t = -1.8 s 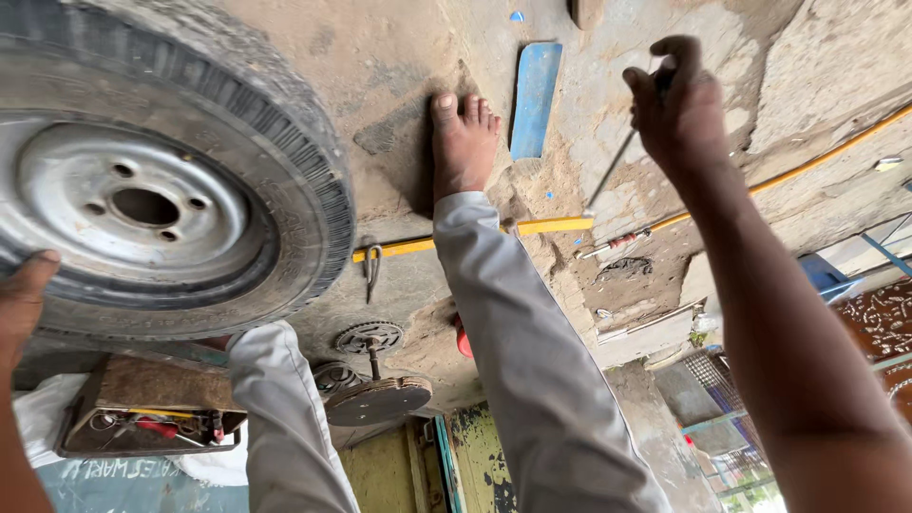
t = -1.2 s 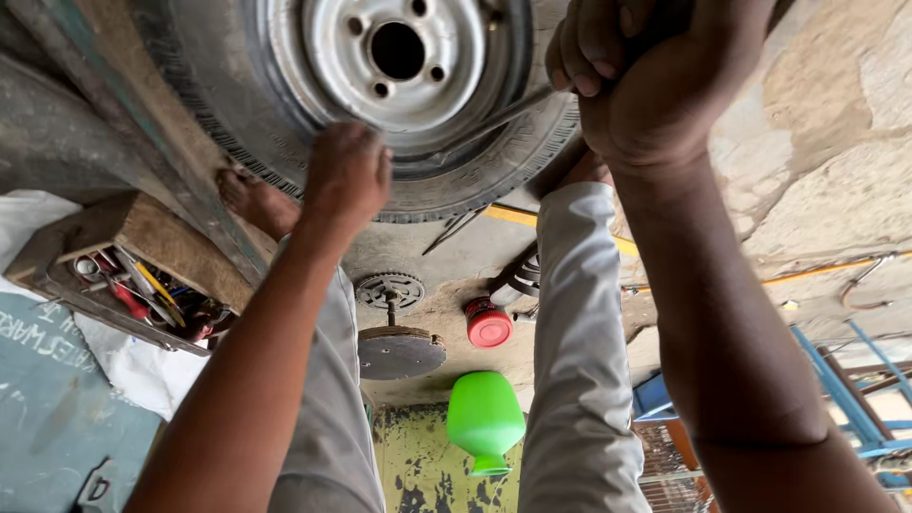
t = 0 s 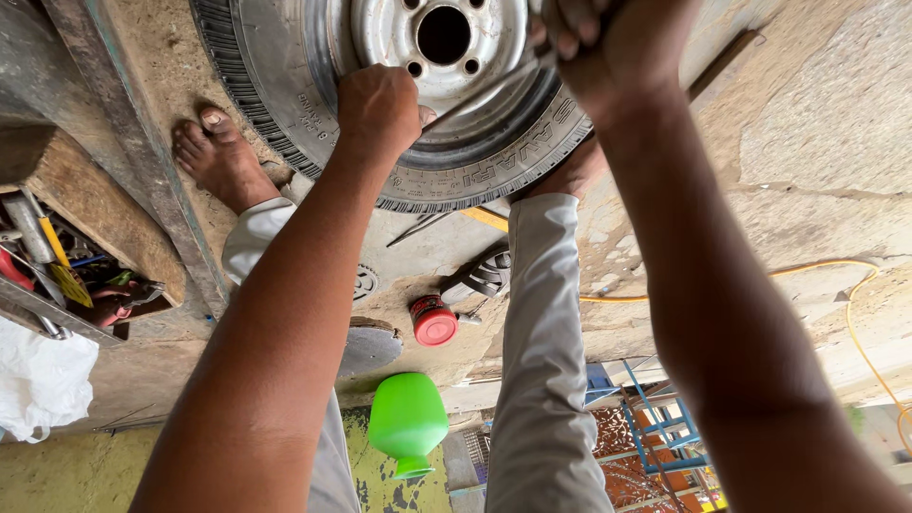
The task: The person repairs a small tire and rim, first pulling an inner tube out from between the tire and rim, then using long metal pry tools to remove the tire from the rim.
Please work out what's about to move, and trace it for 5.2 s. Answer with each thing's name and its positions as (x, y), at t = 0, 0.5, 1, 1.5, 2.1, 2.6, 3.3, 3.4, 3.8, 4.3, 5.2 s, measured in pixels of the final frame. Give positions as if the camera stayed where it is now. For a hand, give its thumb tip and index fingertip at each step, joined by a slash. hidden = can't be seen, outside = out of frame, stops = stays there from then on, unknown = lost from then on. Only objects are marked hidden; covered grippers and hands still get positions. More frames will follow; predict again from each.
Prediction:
small tire on steel rim: (435, 43) (429, 30) (453, 40) stops
long metal pry bar: (513, 76) (422, 241) (409, 260) (369, 242) (431, 177) (485, 112) (360, 124) (298, 76) outside outside hidden
left hand: (433, 113)/(398, 112) (425, 94)/(402, 97) (310, 260)/(310, 267) (365, 231)/(347, 222) (430, 137)/(428, 132) (448, 90)/(445, 67) (253, 105)/(273, 89) (187, 161)/(222, 130) outside outside outside
right hand: outside/(609, 48) (431, 345)/(450, 293) (376, 335)/(387, 312) (318, 300)/(322, 292) (455, 254)/(456, 245) (543, 157)/(537, 168) (355, 166)/(342, 184) (243, 120)/(202, 133) outside (717, 167)/(705, 171) (659, 291)/(638, 281)

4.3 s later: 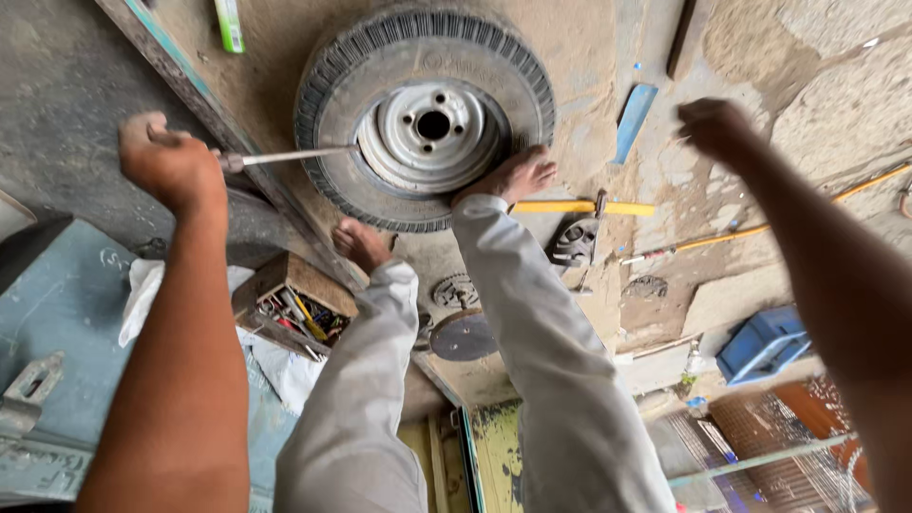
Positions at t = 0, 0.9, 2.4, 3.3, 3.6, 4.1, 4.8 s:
long metal pry bar: (264, 158) hidden (446, 211) (315, 78) (345, 61) (453, 23) (475, 257)
left hand: (167, 134)/(169, 121) (716, 145)/(748, 133) (403, 149)/(409, 151) outside outside outside (444, 212)/(436, 201)
right hand: (674, 116)/(673, 122) (630, 247)/(617, 245) (473, 217)/(455, 220) (424, 154)/(404, 159) (594, 237)/(579, 242) (566, 261)/(541, 265) (462, 265)/(451, 268)

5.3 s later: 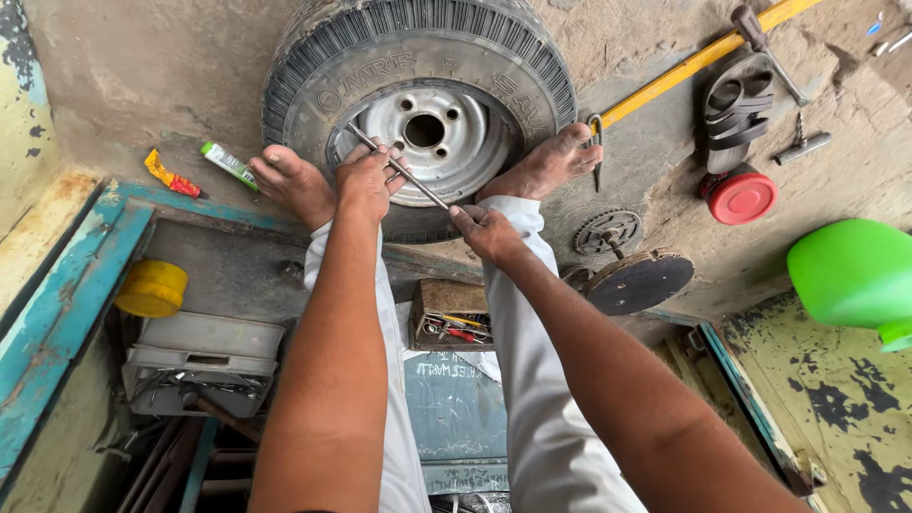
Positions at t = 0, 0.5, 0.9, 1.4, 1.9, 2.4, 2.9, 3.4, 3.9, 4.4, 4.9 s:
long metal pry bar: (416, 182) (420, 191) (393, 250) (290, 213) (362, 236) (404, 249) (415, 188) (406, 227) (401, 209) (377, 233) (323, 210)
left hand: (386, 146)/(384, 141) (385, 155)/(384, 146) (358, 216)/(356, 195) (243, 236)/(250, 218) outside (405, 195)/(404, 200) (409, 162)/(414, 157) (389, 192)/(404, 180) (391, 191)/(414, 194) (368, 179)/(368, 202) (337, 205)/(344, 206)
right hand: (453, 210)/(454, 231) (440, 207)/(457, 238) (410, 263)/(401, 286) (241, 198)/(205, 166) unknown

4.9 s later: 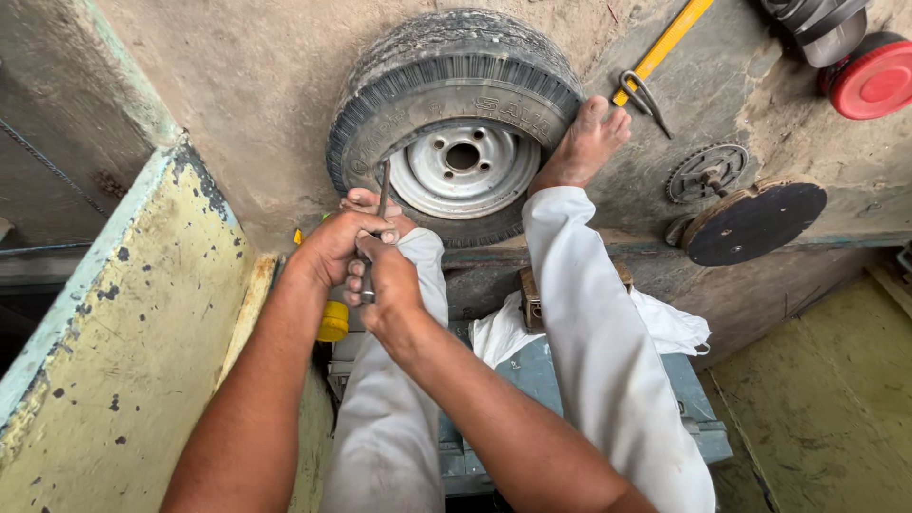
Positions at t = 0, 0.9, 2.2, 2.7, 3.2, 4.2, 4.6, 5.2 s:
small tire on steel rim: (459, 135) (459, 135) (459, 135) (459, 135) (459, 135) (423, 125) (474, 148) (397, 94)
long metal pry bar: (378, 228) (252, 53) (381, 65) (599, 19) (577, 169) (685, 42) (694, 32) (693, 17)
left hand: (388, 222)/(396, 221) (245, 63)/(285, 61) (394, 75)/(387, 68) (343, 160)/(351, 160) (376, 172)/(384, 165) (411, 67)/(433, 57) (426, 188)/(458, 167) (262, 143)/(292, 132)
right hand: (360, 237)/(360, 249) (309, 44)/(292, 46) unknown

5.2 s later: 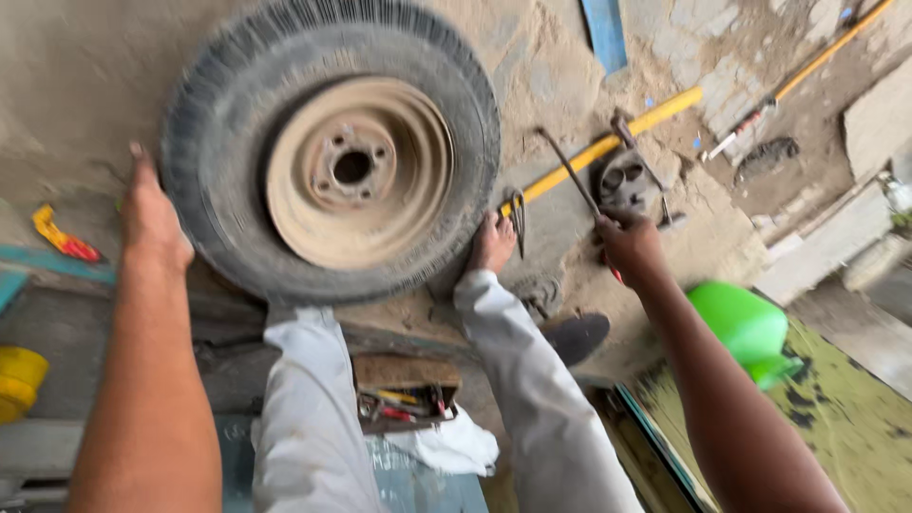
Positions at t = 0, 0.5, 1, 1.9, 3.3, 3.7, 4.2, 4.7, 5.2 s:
small tire on steel rim: (339, 157) (318, 175) (313, 177) (336, 177) (479, 294) (314, 172) (342, 177) (348, 177) (333, 180)
long metal pry bar: (581, 190) (480, 160) (492, 148) (508, 131) (586, 383) (602, 282) (533, 207) (535, 229) (534, 209)
left hand: (128, 145)/(167, 149) (232, 180)/(156, 159) (234, 185)/(152, 156) (197, 169)/(164, 163) (507, 309)/(474, 326) (341, 271)/(311, 253) (248, 141)/(198, 104) (268, 138)/(184, 87) (255, 147)/(168, 91)
right hand: (598, 216)/(595, 210) (509, 189)/(516, 163) (531, 171)/(536, 155) (534, 145)/(543, 128) (593, 423)/(591, 408) (630, 337)/(630, 306) (563, 237)/(561, 239) (565, 279)/(560, 263) (576, 239)/(573, 221)

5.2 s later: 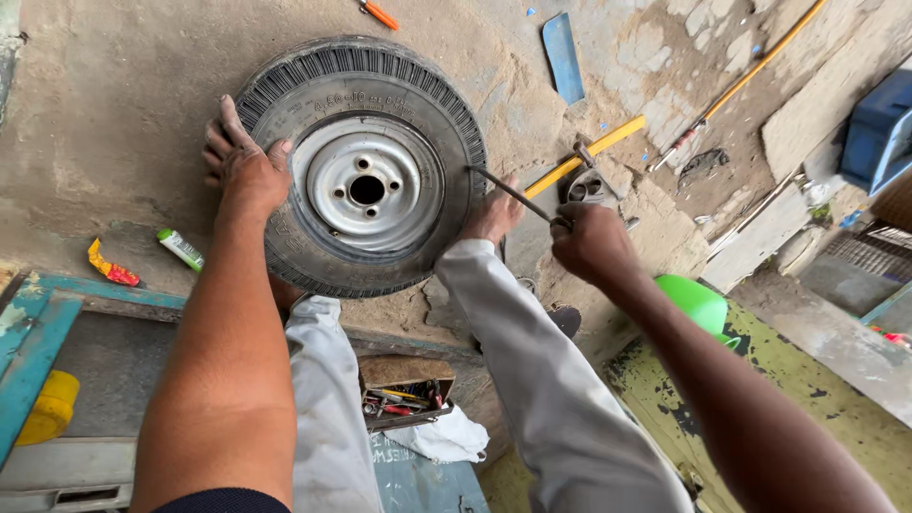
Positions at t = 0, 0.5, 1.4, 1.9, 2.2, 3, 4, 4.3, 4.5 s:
small tire on steel rim: (361, 177) (406, 188) (399, 174) (379, 174) (368, 167) (364, 186) (431, 159) stops
long metal pry bar: (530, 204) (423, 238) (355, 277) (354, 293) (366, 261) hidden (238, 267) (212, 271) (169, 295)
left hand: (289, 147)/(215, 97) (283, 95)/(245, 77) (277, 101)/(238, 86) (287, 95)/(254, 85) (287, 90)/(246, 73) (296, 105)/(260, 100) (213, 399)/(165, 337) (141, 356)/(130, 324) (106, 377)/(89, 352)
right hand: (563, 227)/(559, 214) (468, 259)/(457, 247) (370, 310)/(373, 331) (369, 339)/(367, 350) (395, 285)/(391, 305) (504, 156)/(511, 155) (245, 267)/(227, 293) (272, 242)/(283, 244) (434, 165)/(440, 156)

